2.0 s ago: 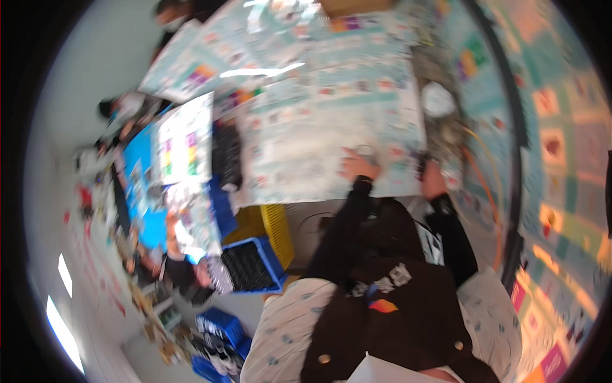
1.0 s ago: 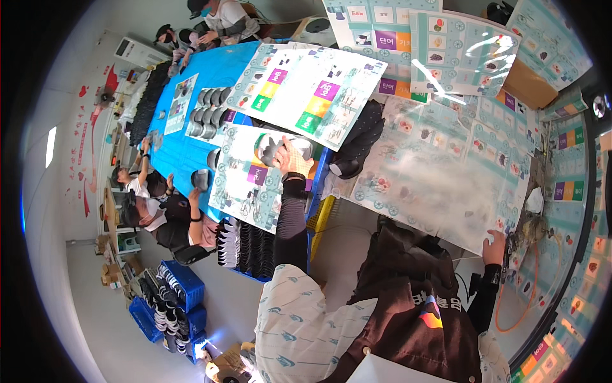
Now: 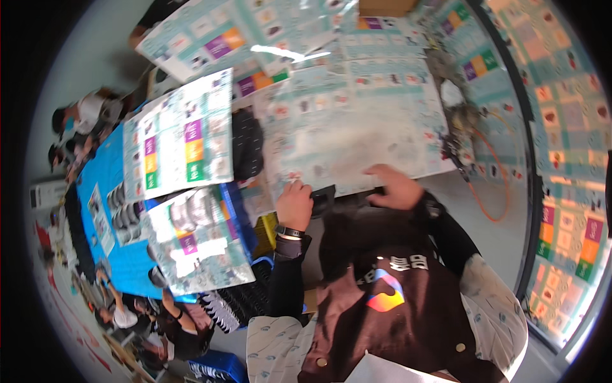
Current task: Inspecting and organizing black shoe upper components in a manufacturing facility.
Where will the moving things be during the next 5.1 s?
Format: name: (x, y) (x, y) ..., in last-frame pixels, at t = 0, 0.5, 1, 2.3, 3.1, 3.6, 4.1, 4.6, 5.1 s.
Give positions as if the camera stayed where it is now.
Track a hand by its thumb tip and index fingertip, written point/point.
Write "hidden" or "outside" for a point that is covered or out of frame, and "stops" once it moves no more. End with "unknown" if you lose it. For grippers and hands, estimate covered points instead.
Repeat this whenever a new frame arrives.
black shoe upper piece: (322, 200) (411, 159) (412, 152) stops
spray gun with orange hose: (451, 151) (451, 151) (452, 148) (448, 151) (445, 164) stops
left hand: (309, 194)/(307, 189) (395, 160)/(386, 158) (396, 155)/(384, 151) stops
right hand: (376, 191)/(372, 170) (426, 172)/(427, 153) (451, 161)/(451, 147) (446, 158)/(442, 155) (442, 167)/(439, 163) (444, 166)/(440, 163) (443, 167)/(438, 162) (443, 170)/(439, 167) (444, 167)/(436, 162)

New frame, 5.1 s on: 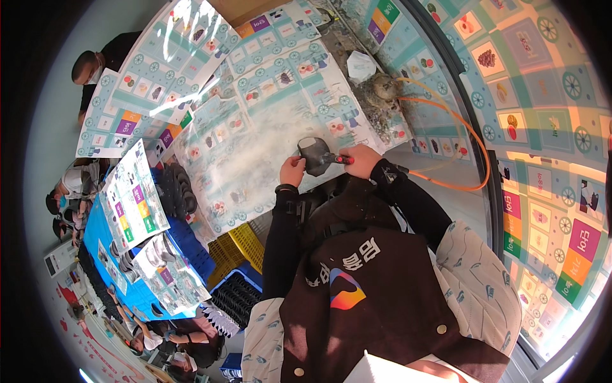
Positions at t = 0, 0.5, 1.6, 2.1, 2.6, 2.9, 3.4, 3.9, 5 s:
black shoe upper piece: (315, 156) (314, 156) (317, 155) (311, 156) (311, 155) (311, 155) (311, 155) (308, 147) (138, 265)
spray gun with orange hose: (342, 160) (341, 165) (345, 168) (340, 163) (325, 150) (323, 150) (332, 157) (370, 130) (370, 137)
left hand: (304, 157)/(301, 155) (303, 157)/(300, 155) (309, 156)/(302, 154) (302, 158)/(293, 156) (291, 164)/(287, 162) (282, 168)/(278, 165) (274, 161)/(264, 164) (326, 153)/(286, 146) (151, 250)/(135, 256)
right hand: (350, 163)/(343, 158) (347, 168)/(340, 163) (353, 170)/(349, 167) (348, 167)/(345, 164) (326, 156)/(320, 149) (324, 155)/(319, 150) (340, 161)/(334, 159) (375, 138)/(374, 120) (321, 170)/(316, 162)

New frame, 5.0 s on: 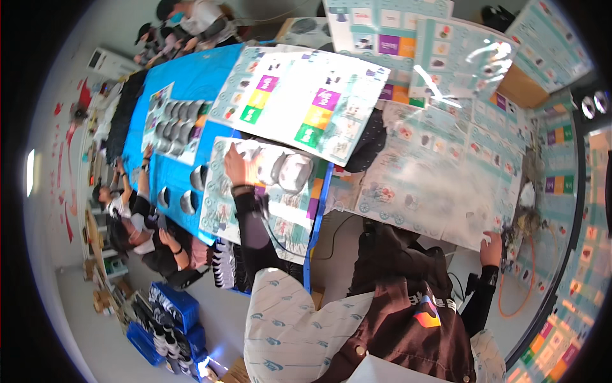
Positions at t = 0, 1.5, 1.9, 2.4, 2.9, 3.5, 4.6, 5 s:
black shoe upper piece: hidden (490, 231) (483, 225) (478, 222) (478, 223) (479, 224) (481, 224) (484, 225)
spray gun with orange hose: (508, 241) (508, 241) (500, 234) (507, 239) (504, 238) (504, 240) (500, 245) (497, 248)
left hand: (262, 155)/(235, 141) (475, 229)/(467, 224) (469, 222)/(463, 215) (464, 215)/(459, 209) (463, 216)/(460, 209) (466, 216)/(462, 210) (468, 217)/(463, 210) (472, 220)/(466, 212)
right hand: (485, 239)/(486, 232) (483, 242)/(486, 229) (497, 241)/(501, 232) (503, 243)/(500, 237) (502, 240)/(500, 236) (502, 244)/(500, 241) (497, 251)/(495, 246) (496, 253)/(493, 250)

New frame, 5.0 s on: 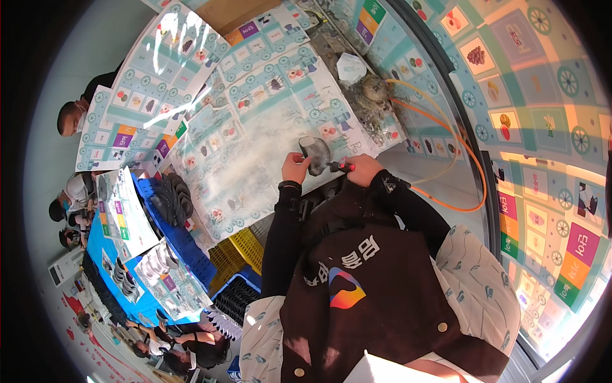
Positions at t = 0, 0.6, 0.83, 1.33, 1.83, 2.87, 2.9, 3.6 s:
black shoe upper piece: (315, 155) (309, 156) (309, 156) (309, 156) (309, 156) (141, 287) (139, 285) (147, 274)
spray gun with orange hose: (343, 167) (327, 149) (326, 147) (322, 156) (334, 151) (366, 128) stops
left hand: (309, 156)/(300, 154) (290, 162)/(285, 161) (283, 166)/(279, 164) (271, 171)/(268, 169) (276, 160)/(263, 165) (156, 263)/(135, 280) (150, 270)/(131, 287) (152, 272)/(139, 271)
right hand: (351, 169)/(349, 167) (329, 154)/(327, 150) (328, 152)/(325, 148) (328, 157)/(325, 155) (340, 155)/(334, 150) (349, 141)/(344, 131) (348, 142)/(343, 132) (296, 177)/(290, 168)

